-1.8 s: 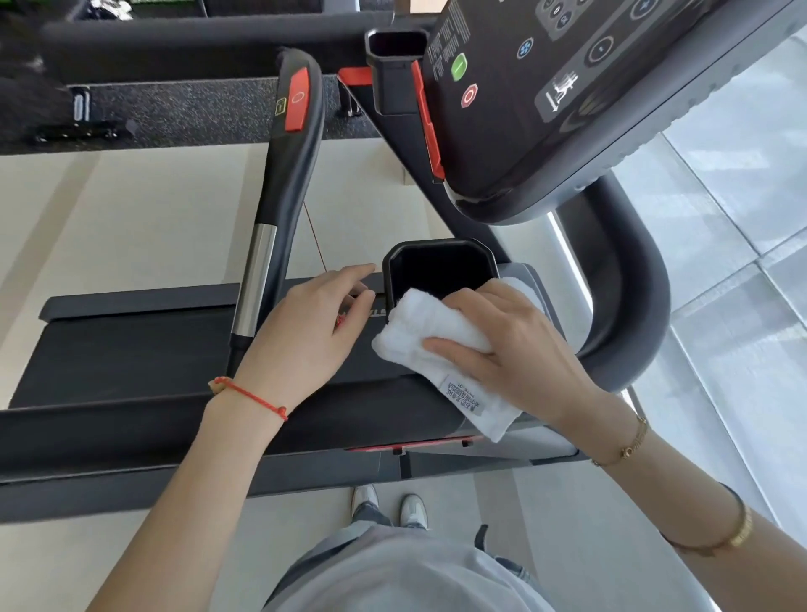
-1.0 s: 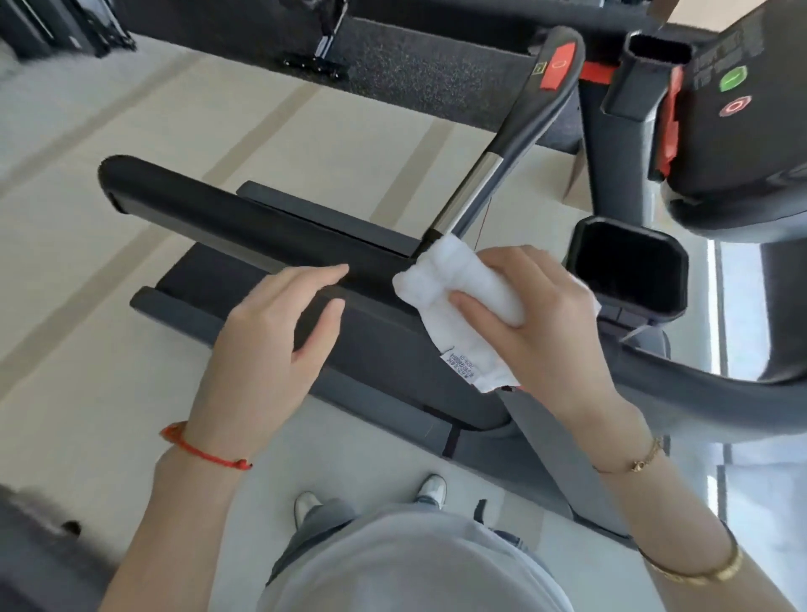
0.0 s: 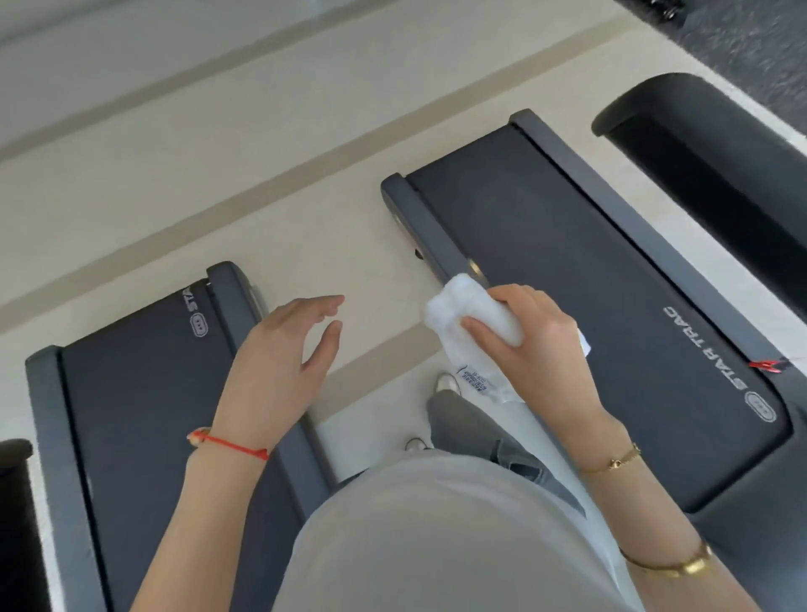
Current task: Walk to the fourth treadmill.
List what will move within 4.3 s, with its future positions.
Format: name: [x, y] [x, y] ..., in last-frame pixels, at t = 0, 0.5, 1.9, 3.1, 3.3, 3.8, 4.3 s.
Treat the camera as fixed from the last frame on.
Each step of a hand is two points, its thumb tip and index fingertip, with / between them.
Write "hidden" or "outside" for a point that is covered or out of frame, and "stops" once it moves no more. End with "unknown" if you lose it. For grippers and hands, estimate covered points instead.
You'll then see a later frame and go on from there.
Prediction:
white towel: [488, 337] [391, 156] outside outside outside outside outside
left hand: [331, 328]/[341, 304] [265, 158]/[271, 151] outside outside outside outside outside
right hand: [473, 322]/[489, 311] [377, 146]/[388, 139] outside outside outside outside outside

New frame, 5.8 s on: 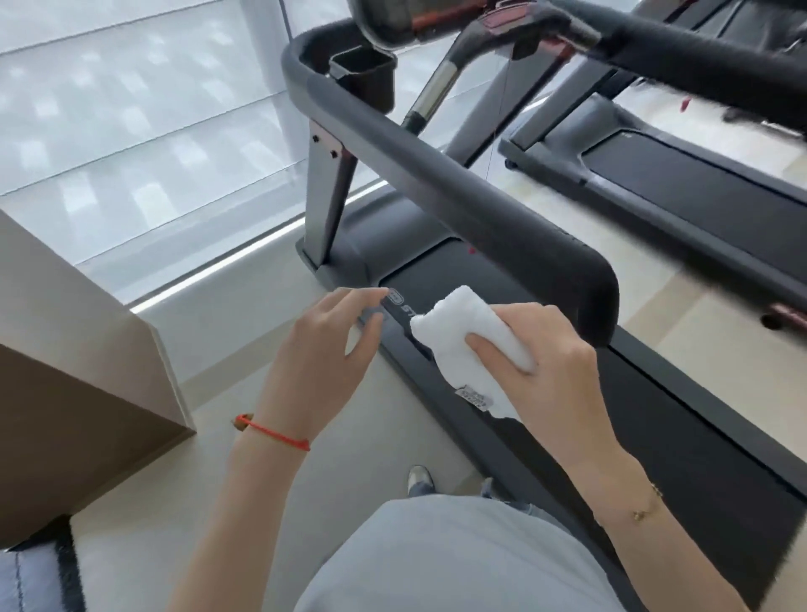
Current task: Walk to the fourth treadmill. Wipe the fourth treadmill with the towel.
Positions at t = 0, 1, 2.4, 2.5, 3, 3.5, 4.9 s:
white towel: [477, 350] [469, 172] [408, 139] [392, 129] [336, 88] [329, 90] [464, 182]
left hand: [372, 316]/[382, 295] [405, 133]/[419, 122] [355, 104]/[369, 97] [341, 97]/[355, 89] [304, 69]/[320, 68] [297, 59]/[316, 71] [439, 147]/[437, 166]
right hand: [477, 333]/[485, 319] [456, 147]/[474, 154] [387, 126]/[411, 116] [370, 115]/[393, 105] [319, 75]/[338, 67] [317, 70]/[334, 70] [463, 143]/[478, 174]

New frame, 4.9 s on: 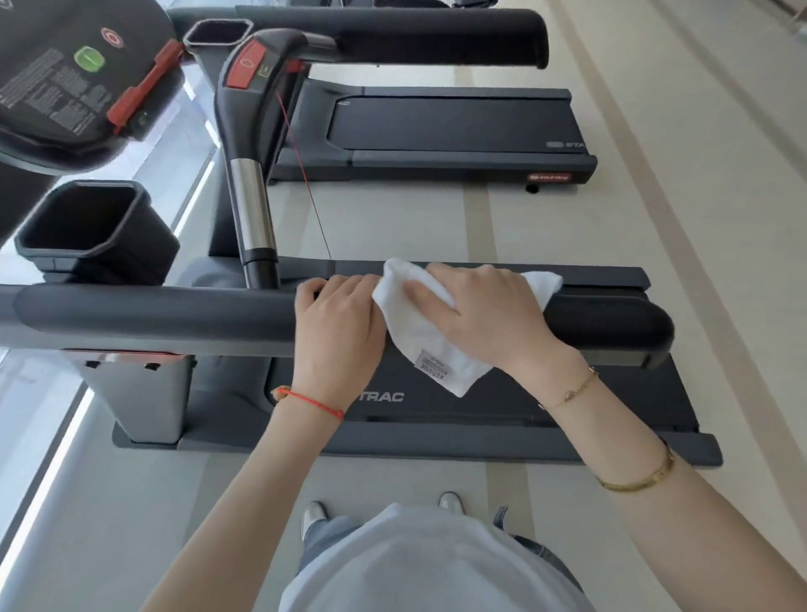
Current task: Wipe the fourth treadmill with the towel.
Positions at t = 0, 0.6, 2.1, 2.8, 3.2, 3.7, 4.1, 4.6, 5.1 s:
white towel: [448, 321] [627, 322] [587, 315] [571, 312] [653, 317] [661, 341] [618, 330] [578, 314] [609, 312]
left hand: [364, 293]/[371, 311] [460, 288]/[455, 304] [478, 275]/[459, 314] [472, 276]/[459, 317] stops
right hand: [412, 279]/[443, 296] [611, 279]/[633, 312] [562, 281]/[587, 304] [541, 276]/[569, 306] [664, 284]/[650, 309] [686, 310]/[661, 307] [603, 304]/[605, 299] [534, 270]/[567, 310] [557, 271]/[572, 313]

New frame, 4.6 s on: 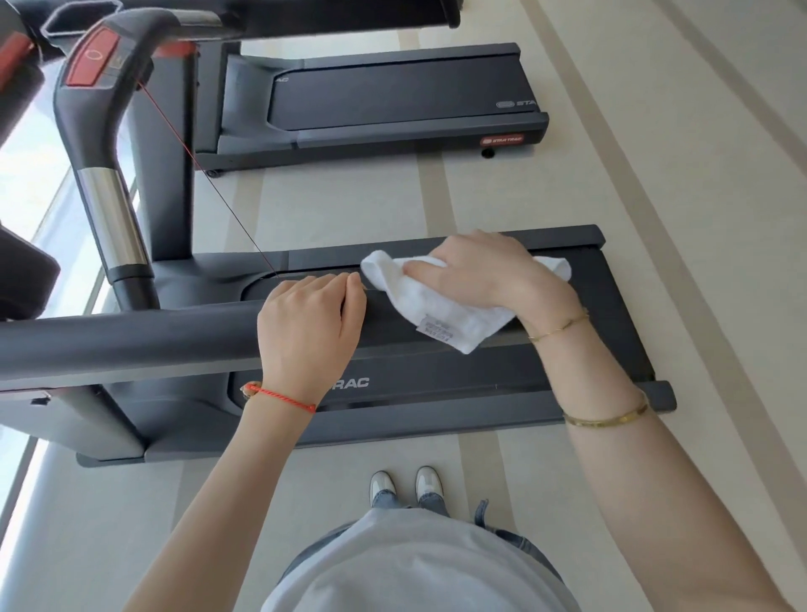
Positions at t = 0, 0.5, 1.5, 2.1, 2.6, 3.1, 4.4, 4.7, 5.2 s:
white towel: [454, 299] [480, 295] [536, 316] [460, 315] [311, 324] [183, 333] outside outside outside
left hand: [333, 273]/[334, 313] [336, 272]/[340, 309] [335, 271]/[339, 307] [322, 281]/[330, 293] [162, 305]/[179, 299] [55, 318]/[84, 312] outside outside outside
right hand: [402, 259]/[446, 295] [421, 258]/[450, 298] [558, 281]/[540, 282] [414, 309]/[432, 272] [262, 324]/[273, 288] [129, 329]/[151, 293] outside outside outside

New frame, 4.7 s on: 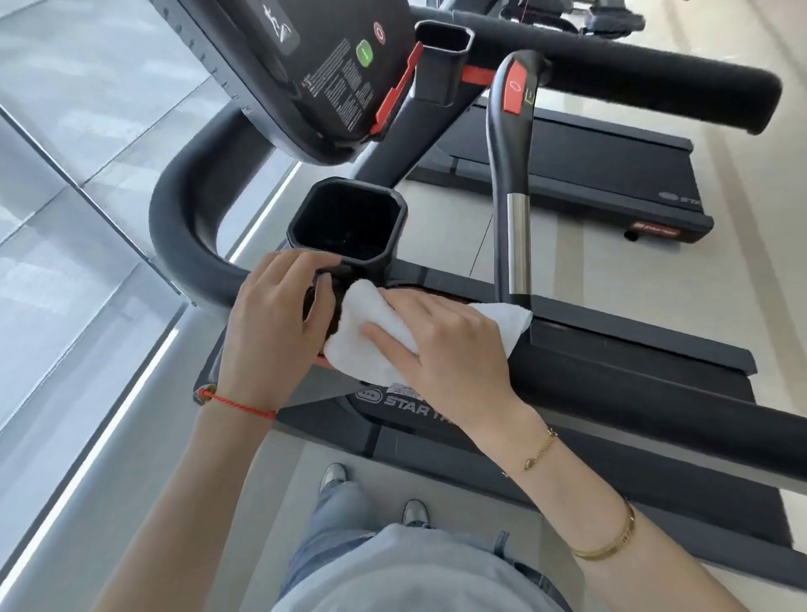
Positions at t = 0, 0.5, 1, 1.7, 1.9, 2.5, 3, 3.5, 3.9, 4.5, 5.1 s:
white towel: [406, 333] [398, 269] [395, 260] [391, 225] [372, 215] [385, 226] [387, 257] [389, 262] [379, 218] [385, 221] [379, 218]
left hand: [318, 274]/[333, 263] [283, 203]/[294, 187] [301, 206]/[306, 187] [308, 199]/[314, 174] [307, 200]/[313, 176] [307, 198]/[315, 174] [313, 204]/[321, 169] [314, 206]/[321, 169] [315, 207]/[318, 176] stops
right hand: [368, 322]/[383, 299] [393, 216]/[408, 253] [386, 213]/[409, 247] [362, 187]/[363, 183] [340, 180]/[346, 179] [360, 188]/[371, 191] [378, 216]/[397, 232] [378, 222]/[402, 227] [337, 186]/[363, 195] [350, 197]/[363, 195] [342, 192]/[357, 196]

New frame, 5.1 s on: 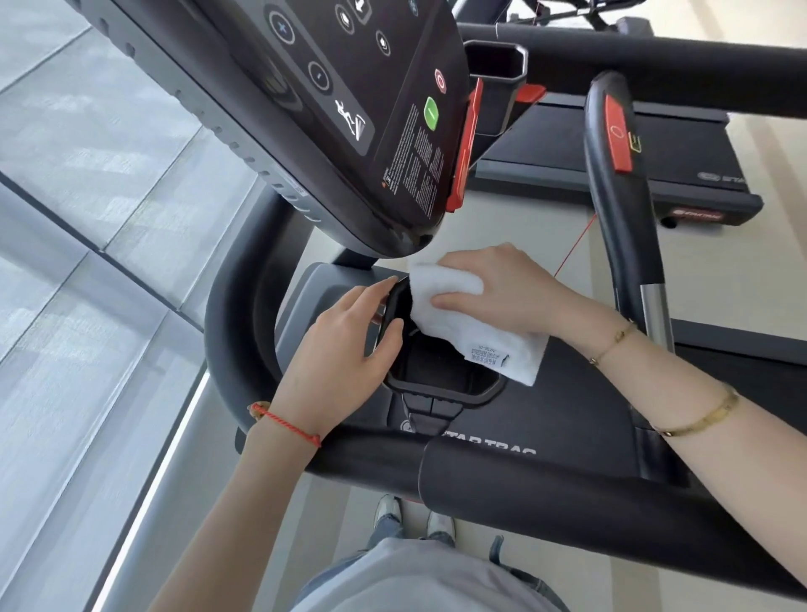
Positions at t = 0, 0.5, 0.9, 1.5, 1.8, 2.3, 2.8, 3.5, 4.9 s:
white towel: [477, 321] [493, 368] [496, 355] [522, 390] [505, 380] [541, 362] [513, 326] [478, 326] [485, 340]
left hand: [400, 320]/[397, 276] [400, 319]/[403, 265] [398, 318]/[405, 266] [400, 318]/[406, 266] [400, 318]/[407, 268] [401, 317]/[410, 266] [400, 316]/[409, 266] [401, 316]/[402, 269] [412, 300]/[426, 258]
right hand: [430, 294]/[444, 291] [481, 319]/[493, 302] [478, 306]/[490, 317] [463, 408]/[465, 351] [437, 375]/[473, 375] [505, 347]/[524, 302] [465, 291]/[478, 292] [437, 299]/[455, 281] [459, 296]/[479, 295]

